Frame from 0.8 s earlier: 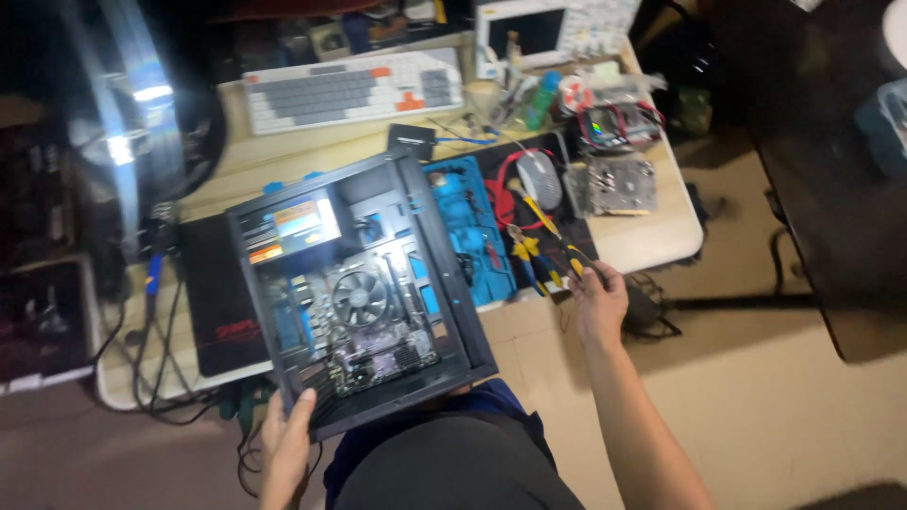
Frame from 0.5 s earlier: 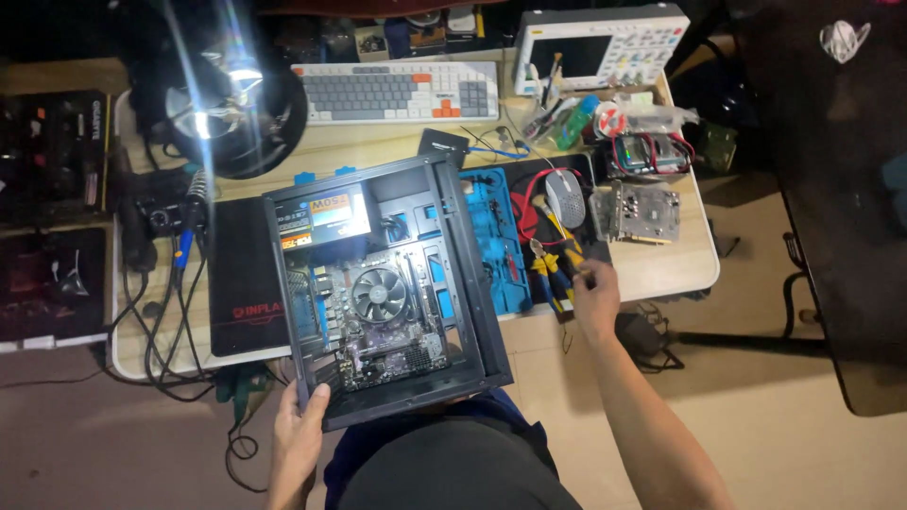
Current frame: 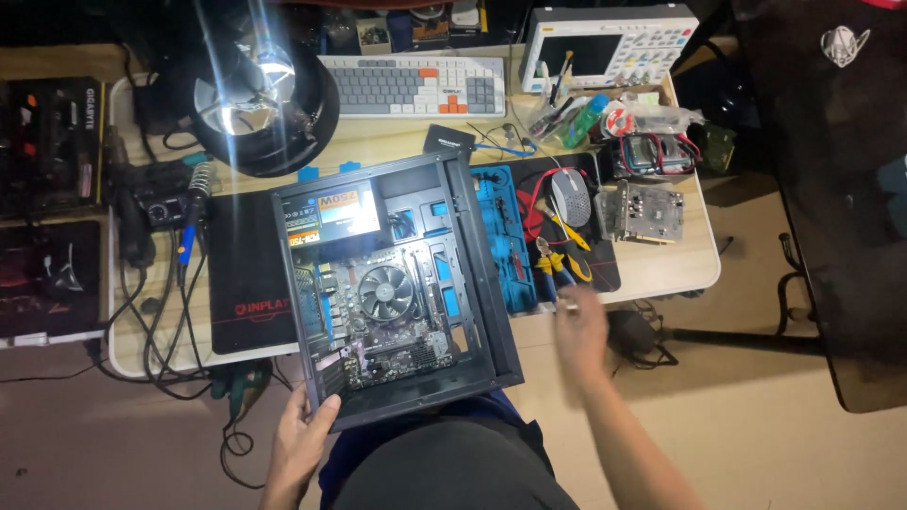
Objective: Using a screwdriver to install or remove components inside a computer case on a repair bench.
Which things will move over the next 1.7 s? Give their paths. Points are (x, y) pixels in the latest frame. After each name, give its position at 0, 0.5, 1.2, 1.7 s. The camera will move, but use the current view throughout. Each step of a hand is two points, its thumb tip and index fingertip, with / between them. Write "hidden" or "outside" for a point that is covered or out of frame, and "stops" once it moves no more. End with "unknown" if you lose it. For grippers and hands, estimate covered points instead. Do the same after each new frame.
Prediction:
left hand: (333, 398)/(324, 382) (331, 397)/(327, 394) (320, 413)/(300, 395) (329, 493)/(318, 472)
right hand: (563, 309)/(560, 299) (528, 428)/(526, 427) (515, 238)/(510, 244) (460, 152)/(464, 150)

